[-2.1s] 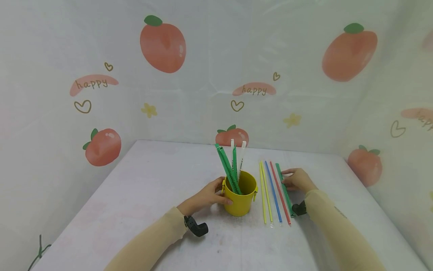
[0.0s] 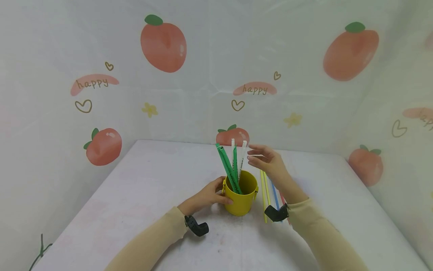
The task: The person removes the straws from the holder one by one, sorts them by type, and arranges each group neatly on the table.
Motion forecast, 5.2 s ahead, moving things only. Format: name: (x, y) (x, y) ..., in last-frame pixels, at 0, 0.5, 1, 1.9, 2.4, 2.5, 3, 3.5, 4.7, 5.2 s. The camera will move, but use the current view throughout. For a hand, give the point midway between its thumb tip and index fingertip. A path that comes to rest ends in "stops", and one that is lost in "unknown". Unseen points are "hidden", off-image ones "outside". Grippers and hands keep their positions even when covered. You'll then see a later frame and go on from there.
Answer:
green wrapped straw: (232, 174) (232, 174) (232, 174) (230, 174) (232, 175) (232, 175) (236, 173) (246, 158) (288, 143) (295, 154)
right hand: (247, 153) (235, 163) (231, 167) (229, 175) (230, 177) (230, 177) (233, 172) (243, 154) (288, 134) (295, 142)

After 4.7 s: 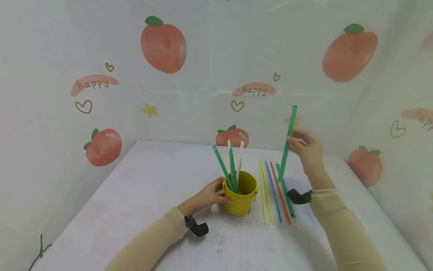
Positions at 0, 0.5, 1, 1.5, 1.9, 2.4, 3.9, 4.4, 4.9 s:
green wrapped straw: (288, 144) (295, 155) (297, 165) (296, 179) (296, 186) (293, 189) stops
right hand: (288, 135) (295, 143) (299, 153) (294, 166) (293, 174) (290, 179) stops

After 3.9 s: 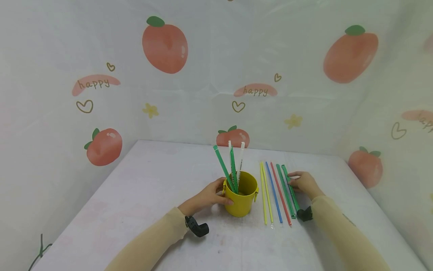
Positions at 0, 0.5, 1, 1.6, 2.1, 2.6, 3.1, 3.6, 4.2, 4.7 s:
right hand: (289, 181) (289, 181) (289, 181) (290, 178) (284, 157) (272, 146) (250, 154) (238, 162) (233, 168) (233, 171)

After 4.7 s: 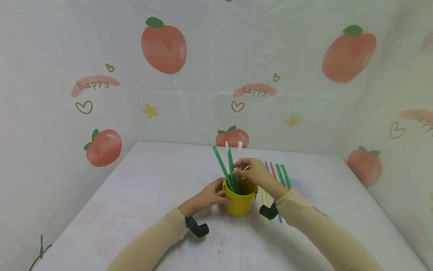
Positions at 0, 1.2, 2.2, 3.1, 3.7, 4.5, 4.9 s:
green wrapped straw: (233, 172) (234, 172) (247, 160) (269, 145) (281, 149) (287, 158) (290, 164)
right hand: (232, 171) (234, 173) (246, 154) (270, 136) (281, 136) (288, 142) (289, 148)

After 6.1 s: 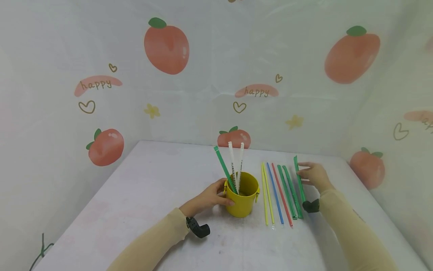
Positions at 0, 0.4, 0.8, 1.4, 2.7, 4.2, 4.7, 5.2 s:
green wrapped straw: (300, 184) (300, 188) (299, 191) stops
right hand: (298, 169) (297, 176) (295, 179) (295, 181) (295, 182) (295, 160) (284, 145) (262, 147)

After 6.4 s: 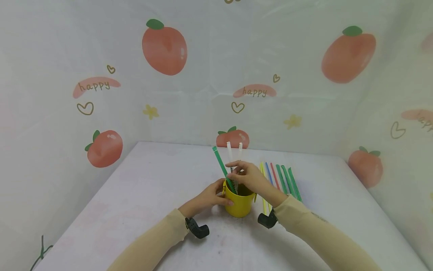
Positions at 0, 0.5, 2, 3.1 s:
green wrapped straw: (225, 172) (224, 173) (235, 165) (279, 140)
right hand: (225, 172) (224, 178) (234, 164) (281, 131)

